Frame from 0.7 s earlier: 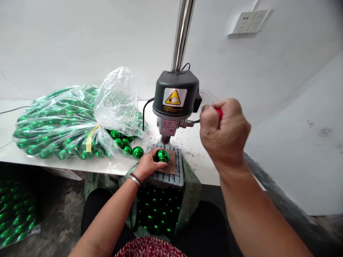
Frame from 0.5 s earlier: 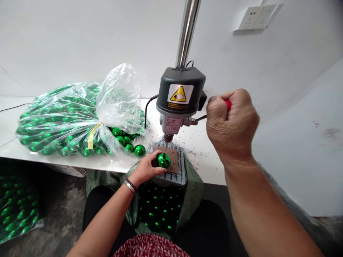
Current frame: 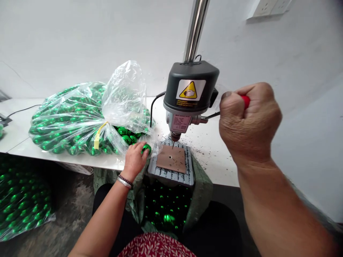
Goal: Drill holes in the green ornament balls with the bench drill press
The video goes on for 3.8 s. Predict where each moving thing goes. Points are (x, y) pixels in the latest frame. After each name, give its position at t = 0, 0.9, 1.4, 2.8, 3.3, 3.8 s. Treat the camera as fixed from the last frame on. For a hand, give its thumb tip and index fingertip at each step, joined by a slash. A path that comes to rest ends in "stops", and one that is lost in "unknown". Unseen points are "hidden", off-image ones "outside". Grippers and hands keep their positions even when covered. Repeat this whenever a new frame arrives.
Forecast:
drill press lever with red knob: (243, 101) (241, 106) (241, 104) (238, 126) (232, 136) (221, 152)
green ornament ball: (146, 149) (159, 151) (167, 151) (172, 154) stops
left hand: (147, 150)/(147, 144) (159, 150)/(160, 149) (170, 154)/(167, 148) (174, 160)/(171, 149) stops
right hand: (228, 93)/(229, 103) (227, 95)/(228, 105) (227, 94)/(225, 104) (224, 116)/(224, 123) (219, 125)/(221, 129) (211, 141)/(212, 144)

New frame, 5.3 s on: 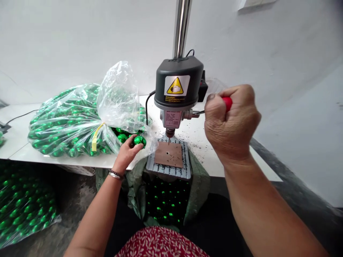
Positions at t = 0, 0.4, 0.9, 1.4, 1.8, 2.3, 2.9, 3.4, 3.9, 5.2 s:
drill press lever with red knob: (226, 104) (225, 103) (224, 103) (225, 103) (224, 103) (224, 103) (226, 104) (225, 113) (225, 121) (210, 148)
green ornament ball: (139, 141) (154, 147) (159, 151) (158, 148) (163, 147) (168, 149) stops
left hand: (142, 144)/(140, 136) (153, 148)/(151, 141) (159, 157)/(159, 143) (161, 153)/(157, 142) (165, 155)/(162, 142) (167, 157)/(168, 142) (171, 155)/(168, 143) stops
right hand: (212, 95)/(217, 102) (210, 96)/(217, 102) (211, 94)/(210, 101) (211, 92)/(210, 102) (210, 92)/(209, 101) (211, 95)/(210, 100) (211, 95)/(212, 102) (210, 105)/(211, 109) (209, 111)/(213, 116) (198, 139)/(202, 141)

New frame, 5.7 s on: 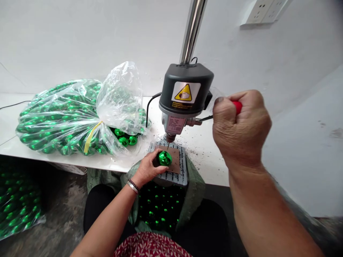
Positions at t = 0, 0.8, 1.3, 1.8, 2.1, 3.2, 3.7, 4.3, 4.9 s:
drill press lever with red knob: (235, 108) (237, 108) (237, 108) (235, 109) (234, 108) (233, 119) (229, 129) (223, 142) (230, 126)
green ornament ball: (132, 141) (132, 141) (134, 143) (150, 154) (157, 153) (167, 154) stops
left hand: (166, 167)/(166, 152) (142, 152)/(144, 145) (136, 150)/(134, 139) (152, 154)/(150, 150) (162, 155)/(160, 150) (170, 159)/(169, 150) (170, 160)/(169, 153) (170, 160)/(168, 152) (170, 160)/(167, 151)
right hand: (215, 98)/(225, 106) (220, 98)/(222, 104) (221, 100)/(223, 105) (221, 100)/(223, 106) (219, 97)/(218, 107) (217, 109)/(220, 115) (214, 118)/(215, 123) (210, 132)/(212, 134) (214, 117)/(216, 122)

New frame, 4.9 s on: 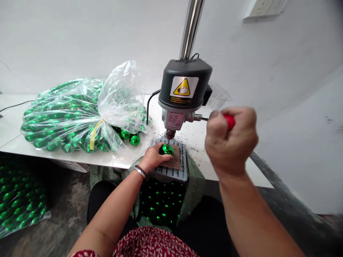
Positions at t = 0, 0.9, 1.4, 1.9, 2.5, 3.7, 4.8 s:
drill press lever with red knob: (228, 121) (236, 99) (234, 101) (233, 102) (232, 102) (230, 123) (214, 149)
green ornament ball: (135, 140) (136, 139) (146, 148) (157, 151) (162, 148) (166, 151) (167, 151)
left hand: (170, 157)/(168, 148) (136, 142)/(137, 136) (148, 154)/(146, 142) (160, 155)/(156, 145) (165, 154)/(162, 144) (168, 159)/(165, 145) (169, 159)/(166, 146)
right hand: (213, 113)/(215, 117) (218, 88)/(219, 99) (216, 92)/(221, 99) (217, 92)/(222, 100) (217, 89)/(217, 100) (216, 113)/(218, 119) (204, 139)/(205, 141)

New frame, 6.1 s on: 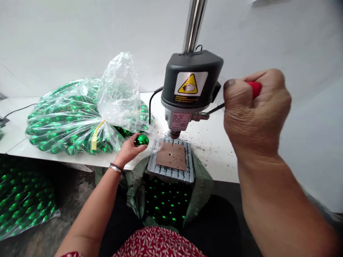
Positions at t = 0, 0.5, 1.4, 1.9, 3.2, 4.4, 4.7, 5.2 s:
drill press lever with red knob: (253, 89) (251, 91) (251, 95) (247, 94) (246, 96) (252, 95) (253, 94) (247, 95)
green ornament ball: (142, 141) (158, 151) (153, 163) (163, 164) hidden hidden hidden hidden
clear plastic bag of green balls with yellow tape: (88, 113) (88, 113) (88, 113) (88, 113) (102, 104) (91, 115) stops
left hand: (146, 146)/(143, 137) (156, 153)/(158, 145) (150, 156)/(157, 157) (170, 173)/(162, 153) (167, 50)/(164, 48) (139, 119)/(137, 119) (137, 136)/(136, 124) (141, 135)/(136, 123)
right hand: (226, 80)/(238, 90) (227, 82)/(235, 91) (226, 81)/(232, 93) (223, 85)/(233, 92) (231, 83)/(230, 94) (230, 85)/(234, 95) (230, 86)/(237, 94) (229, 85)/(232, 93)

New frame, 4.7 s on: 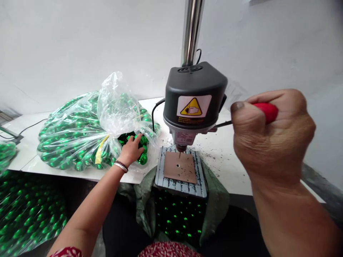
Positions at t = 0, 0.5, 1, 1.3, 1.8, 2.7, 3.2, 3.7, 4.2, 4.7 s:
drill press lever with red knob: (265, 113) (257, 113) (259, 111) (263, 111) (264, 110) (260, 111) (257, 110) (260, 112) (265, 115) (263, 139)
green ornament ball: (143, 141) (141, 143) (156, 168) (162, 173) (166, 177) (164, 164) (172, 160) (177, 163) stops
left hand: (141, 147)/(140, 134) (145, 148)/(140, 136) (153, 165)/(157, 165) (156, 164)/(163, 168) (161, 171)/(167, 172) (167, 163)/(161, 156) (177, 161)/(171, 153) (182, 170)/(178, 156) (185, 170)/(180, 157) (182, 170)/(178, 156)
right hand: (236, 105)/(246, 111) (235, 104)/(240, 109) (234, 96)/(239, 107) (233, 97)/(239, 108) (234, 97)/(236, 107) (232, 101)/(241, 108) (235, 96)/(234, 106) (236, 96)/(241, 108) (236, 104)/(240, 114) (235, 128)/(244, 135)

